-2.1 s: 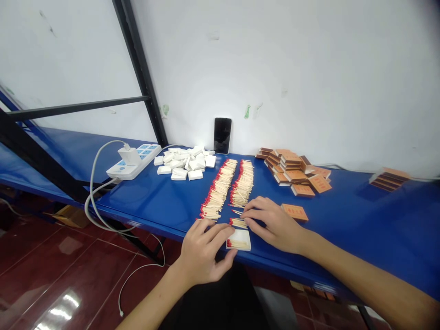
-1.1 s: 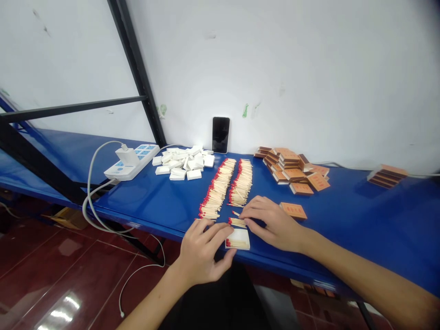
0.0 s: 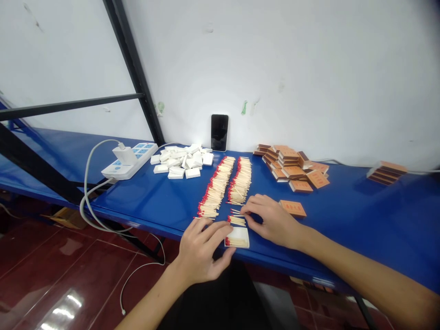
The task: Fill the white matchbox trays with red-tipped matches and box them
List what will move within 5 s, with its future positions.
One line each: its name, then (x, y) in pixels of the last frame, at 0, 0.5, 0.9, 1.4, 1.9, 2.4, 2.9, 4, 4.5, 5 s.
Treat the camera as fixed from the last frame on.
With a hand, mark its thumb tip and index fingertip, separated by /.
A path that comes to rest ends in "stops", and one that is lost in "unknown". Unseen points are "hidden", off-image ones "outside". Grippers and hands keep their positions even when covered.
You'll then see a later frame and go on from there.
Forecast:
left hand: (230, 244)/(233, 230) (230, 245)/(234, 229) (230, 244)/(234, 228) (230, 244)/(228, 237) (229, 244)/(226, 239) stops
right hand: (247, 214)/(242, 217) (247, 215)/(242, 219) (246, 215)/(242, 220) (246, 219)/(237, 222) (246, 219)/(235, 218) (242, 224)/(235, 216) (243, 220)/(234, 220) (245, 217)/(238, 223) (244, 217)/(235, 219) (243, 217)/(236, 220)

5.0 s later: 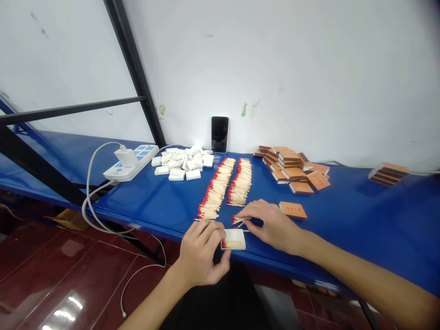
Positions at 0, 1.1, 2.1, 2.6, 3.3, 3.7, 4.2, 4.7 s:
small bunch of red-tipped matches: (241, 220) (235, 242) (235, 240) (234, 242) hidden hidden hidden hidden
left hand: (226, 248)/(226, 242) (230, 247)/(230, 236) (230, 248)/(232, 234) (229, 246)/(227, 243) (230, 247)/(230, 239) (228, 248)/(229, 244) (230, 249)/(232, 242) (230, 249)/(231, 241)
right hand: (243, 218)/(237, 221) (239, 240)/(236, 249) (242, 235)/(241, 243) (240, 238)/(232, 248) (251, 229)/(236, 220) (245, 220)/(236, 221) stops

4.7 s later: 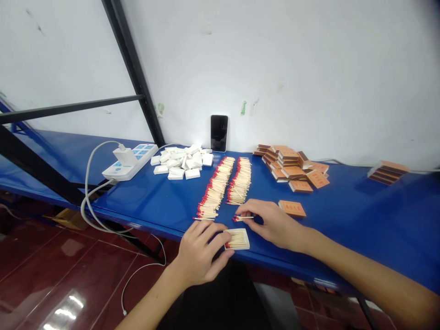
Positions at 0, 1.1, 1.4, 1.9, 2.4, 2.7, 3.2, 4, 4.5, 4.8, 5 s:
small bunch of red-tipped matches: (242, 218) (243, 218) (236, 234) (238, 237) (239, 236) (239, 236) hidden hidden hidden hidden hidden
left hand: (230, 248)/(231, 239) (230, 248)/(231, 237) (233, 248)/(230, 230) (237, 251)/(230, 235) (233, 247)/(235, 239) (230, 246)/(235, 243) (232, 246)/(234, 235) (231, 246)/(231, 235) stops
right hand: (245, 218)/(237, 217) (246, 218)/(241, 219) (243, 232)/(241, 238) (239, 240)/(236, 243) (247, 230)/(238, 233) (247, 231)/(239, 239) (248, 234)/(238, 239) (248, 219)/(239, 221) (246, 219)/(238, 216) (243, 217)/(238, 218) (243, 217)/(237, 219)

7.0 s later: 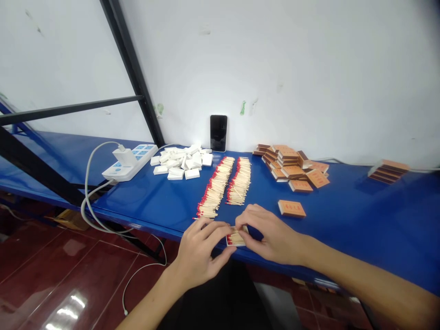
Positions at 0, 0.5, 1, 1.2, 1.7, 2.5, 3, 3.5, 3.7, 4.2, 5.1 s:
white matchbox tray: (236, 237) (238, 237) (239, 237) (239, 236) (239, 236) (239, 236) (239, 238) (237, 240) (236, 241) (240, 250) (237, 245)
left hand: (233, 245)/(233, 233) (232, 244)/(234, 235) (233, 244)/(234, 235) (233, 245)/(234, 236) (233, 246)/(234, 236) (233, 246)/(234, 236) (233, 247)/(233, 235) (233, 250)/(235, 225) (234, 250)/(235, 231) (237, 262)/(239, 239) (236, 256)/(237, 237)
right hand: (244, 232)/(242, 237) (248, 232)/(243, 240) (243, 217)/(234, 213) (242, 219)/(232, 214) (243, 216)/(234, 214) (244, 214)/(235, 211) (245, 212)/(238, 213) (248, 210)/(237, 208) (245, 212)/(235, 207) (245, 213)/(237, 211) (243, 213)/(237, 212)

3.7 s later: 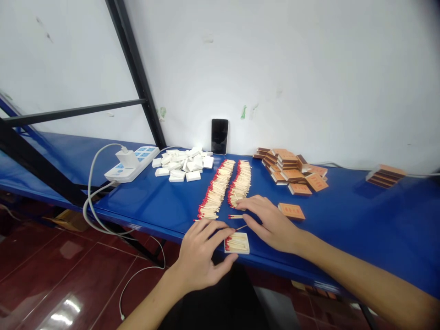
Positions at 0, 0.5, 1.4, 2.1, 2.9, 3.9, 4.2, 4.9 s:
white matchbox tray: (236, 243) (240, 252) (237, 247) (237, 247) (236, 243) stops
left hand: (234, 252)/(236, 233) (237, 264)/(239, 241) (236, 258)/(237, 239) (236, 259)/(237, 238) (236, 254)/(235, 236) stops
right hand: (246, 214)/(235, 209) (245, 215)/(237, 214) (244, 216)/(237, 214) (244, 217)/(240, 218) (246, 216)/(238, 221) (243, 217)/(234, 217) (243, 219)/(235, 219) (253, 208)/(250, 210)

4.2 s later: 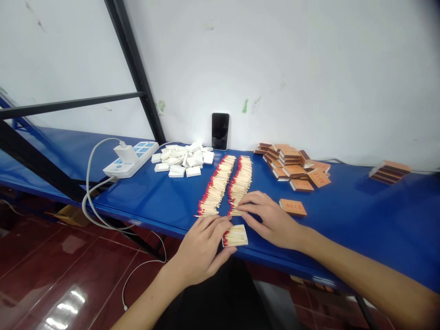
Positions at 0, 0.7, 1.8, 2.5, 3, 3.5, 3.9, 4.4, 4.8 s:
right hand: (244, 214)/(235, 214) (254, 204)/(250, 205) (252, 204)/(245, 201) (253, 206)/(244, 200) (246, 217)/(240, 219) (244, 219)/(241, 223) stops

